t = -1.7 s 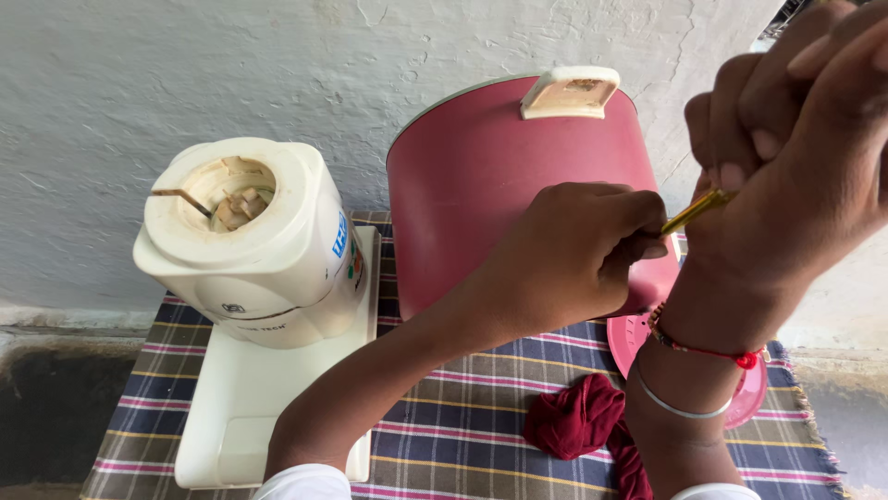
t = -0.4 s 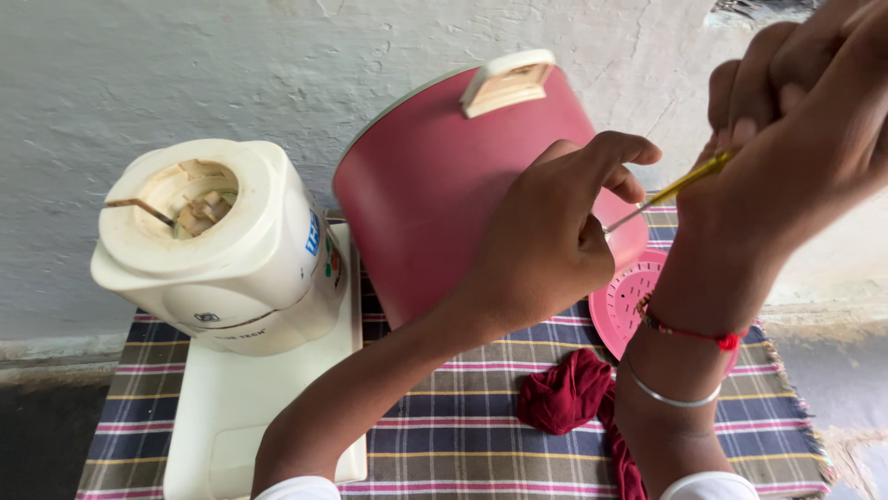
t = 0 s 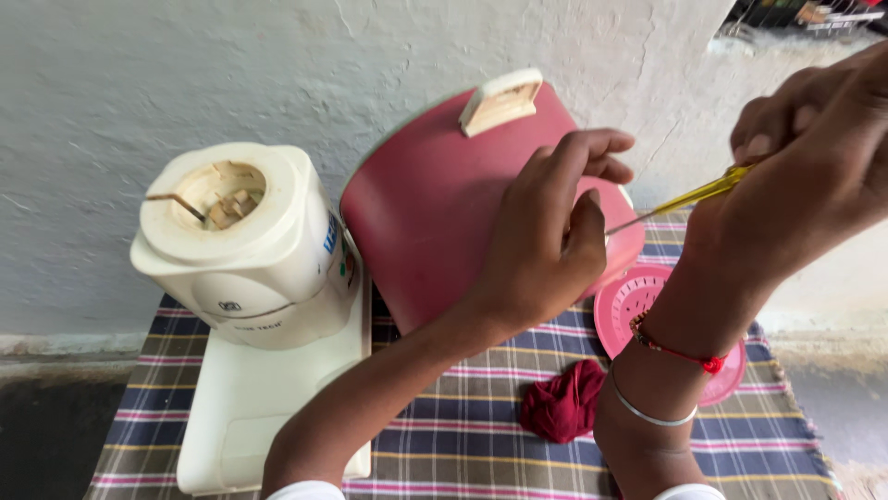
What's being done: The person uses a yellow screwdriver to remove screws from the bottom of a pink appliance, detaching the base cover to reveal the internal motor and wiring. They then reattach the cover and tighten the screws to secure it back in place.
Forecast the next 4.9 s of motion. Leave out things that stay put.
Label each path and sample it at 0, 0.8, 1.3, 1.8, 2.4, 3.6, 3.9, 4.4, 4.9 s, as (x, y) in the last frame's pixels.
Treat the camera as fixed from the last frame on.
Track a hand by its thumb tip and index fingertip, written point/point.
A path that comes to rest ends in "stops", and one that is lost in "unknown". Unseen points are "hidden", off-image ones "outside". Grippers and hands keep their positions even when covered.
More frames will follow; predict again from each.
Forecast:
yellow screwdriver: (724, 182) (702, 165) (680, 168) (687, 139) (708, 163) (726, 251) (724, 255) (717, 278) (703, 280)
left hand: (585, 205)/(623, 143) (624, 220)/(623, 214) (612, 223)/(614, 213) (605, 222)/(631, 182) (592, 189)/(627, 164) (628, 250)/(628, 240) (566, 190)/(572, 178) (552, 190)/(563, 169) (549, 191)/(564, 168)
right hand: (874, 78)/(805, 142) (776, 83)/(734, 128) (828, 30)/(794, 87) outside/(773, 101) (811, 60)/(784, 116) (752, 262)/(748, 276) (761, 273)/(757, 287) (756, 277)/(751, 290) (749, 258)/(741, 278)

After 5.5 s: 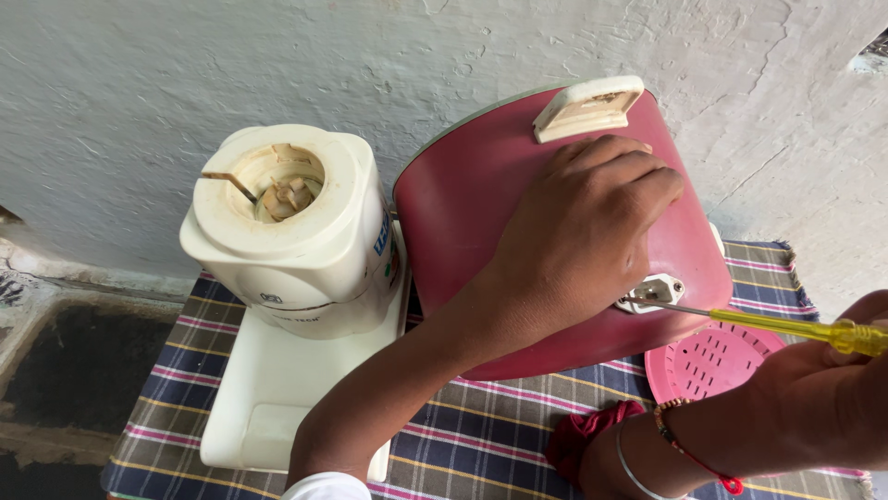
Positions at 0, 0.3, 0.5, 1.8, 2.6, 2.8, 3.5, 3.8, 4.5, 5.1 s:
yellow screwdriver: (819, 332) (821, 332) (820, 334) (803, 250) (752, 276) (744, 272) (765, 247) (726, 258) (731, 263) (738, 296)
left hand: (635, 214)/(664, 193) (634, 217)/(661, 195) (630, 218)/(660, 195) (707, 299)/(720, 274) (717, 302)/(714, 286) (724, 246)/(715, 240) (646, 241)/(685, 215) (630, 228)/(672, 211) (622, 213)/(638, 210) (632, 210)/(649, 207)
right hand: (877, 343)/(833, 361) outside/(851, 363) outside/(845, 366) (808, 161)/(833, 168) (828, 159)/(839, 178) (820, 166)/(827, 190) outside outside outside outside

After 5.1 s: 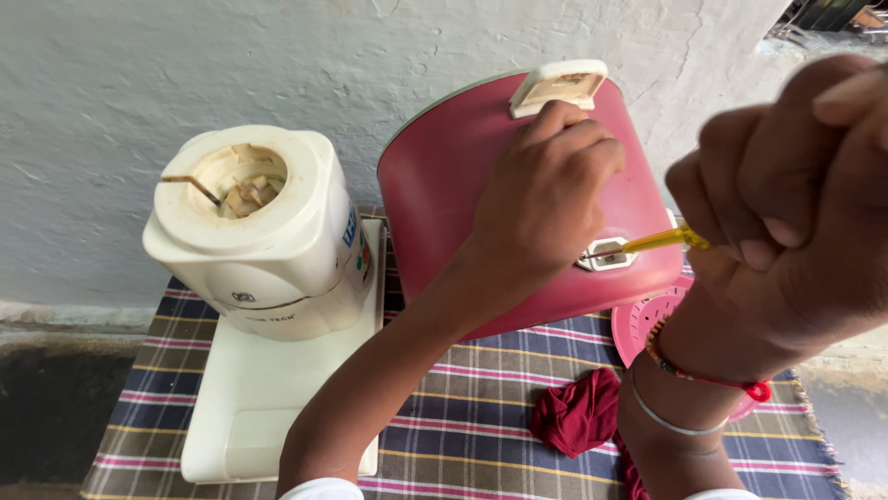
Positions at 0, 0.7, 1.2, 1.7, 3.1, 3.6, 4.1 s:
yellow screwdriver: (676, 237) (715, 278) (746, 169) (678, 153) hidden hidden (798, 300)
pink rice cooker body: (527, 206) (555, 210) (575, 213) (569, 216) (556, 210) stops
left hand: (587, 180)/(600, 175) (575, 136)/(571, 62) (610, 94)/(613, 69) (612, 95)/(622, 65) (598, 108)/(560, 84) (589, 110)/(550, 98) (589, 116)/(544, 94)
right hand: outside/(834, 203) (835, 276)/(799, 290) (801, 186)/(802, 189) (686, 178)/(713, 156) unknown

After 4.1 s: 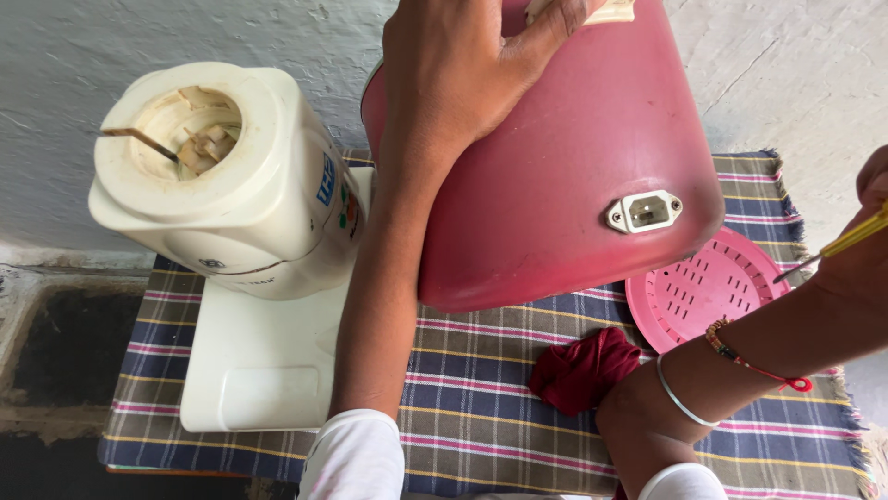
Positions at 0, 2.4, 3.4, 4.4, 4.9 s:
yellow screwdriver: (857, 233) outside (514, 361) (738, 290) hidden
pink rice cooker body: (548, 153) (553, 185) (541, 166) (544, 159) (562, 142)
round pink vented base cover: (708, 297) (753, 347) (604, 254) (611, 301) (810, 305)
left hand: (586, 9)/outside (702, 202)/(689, 122) (607, 226)/(699, 138) (617, 235)/(651, 189) (677, 172)/(677, 154)
right hand: outside (784, 454)/(812, 480) (513, 313)/(536, 302) (716, 299)/(707, 294) (765, 241)/(744, 234)

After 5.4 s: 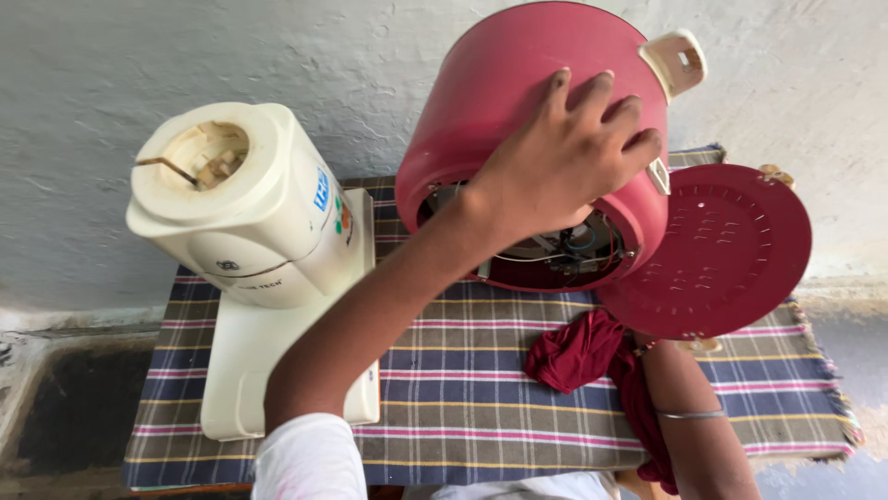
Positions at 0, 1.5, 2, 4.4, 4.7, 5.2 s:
yellow screwdriver: hidden hidden (773, 140) (724, 282) (796, 99) (705, 62)
pink rice cooker body: (534, 146) hidden (507, 127) hidden (514, 131) (523, 134)
round pink vented base cover: (705, 253) (753, 129) (612, 159) (560, 340) (616, 161) (572, 145)
right hand: (658, 202)/(640, 204) (748, 112)/(732, 125) (726, 130)/(750, 127) (661, 298)/(662, 280) (735, 109)/(742, 100) (653, 58)/(669, 50)

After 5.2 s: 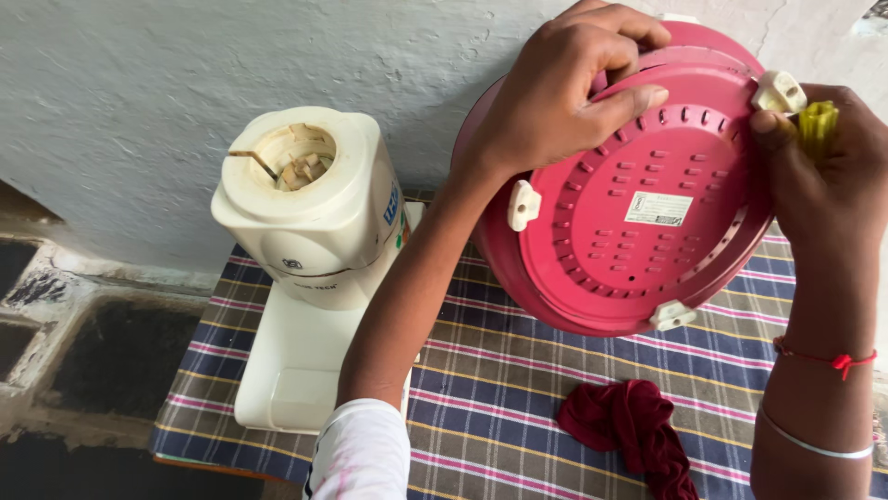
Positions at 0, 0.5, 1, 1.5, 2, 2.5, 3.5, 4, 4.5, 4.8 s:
yellow screwdriver: (817, 128) (806, 152) (806, 163) (797, 166) (798, 173) (802, 169) (810, 160) (816, 158) (803, 162) (808, 160)
left hand: (658, 98)/(613, 95) (655, 91)/(626, 72) (652, 92)/(644, 60) (646, 87)/(629, 71) (557, 255)/(572, 186) (540, 253)/(548, 187) (532, 242)/(537, 173) (530, 239)/(530, 179) stops
right hand: (759, 116)/(775, 108) (768, 132)/(776, 134) (773, 127)/(765, 145) (768, 151)/(758, 159) (773, 153)/(754, 161) (775, 141)/(751, 148) (759, 139)/(776, 123) (765, 136)/(780, 126) (765, 148)/(780, 121) (766, 148)/(777, 124)

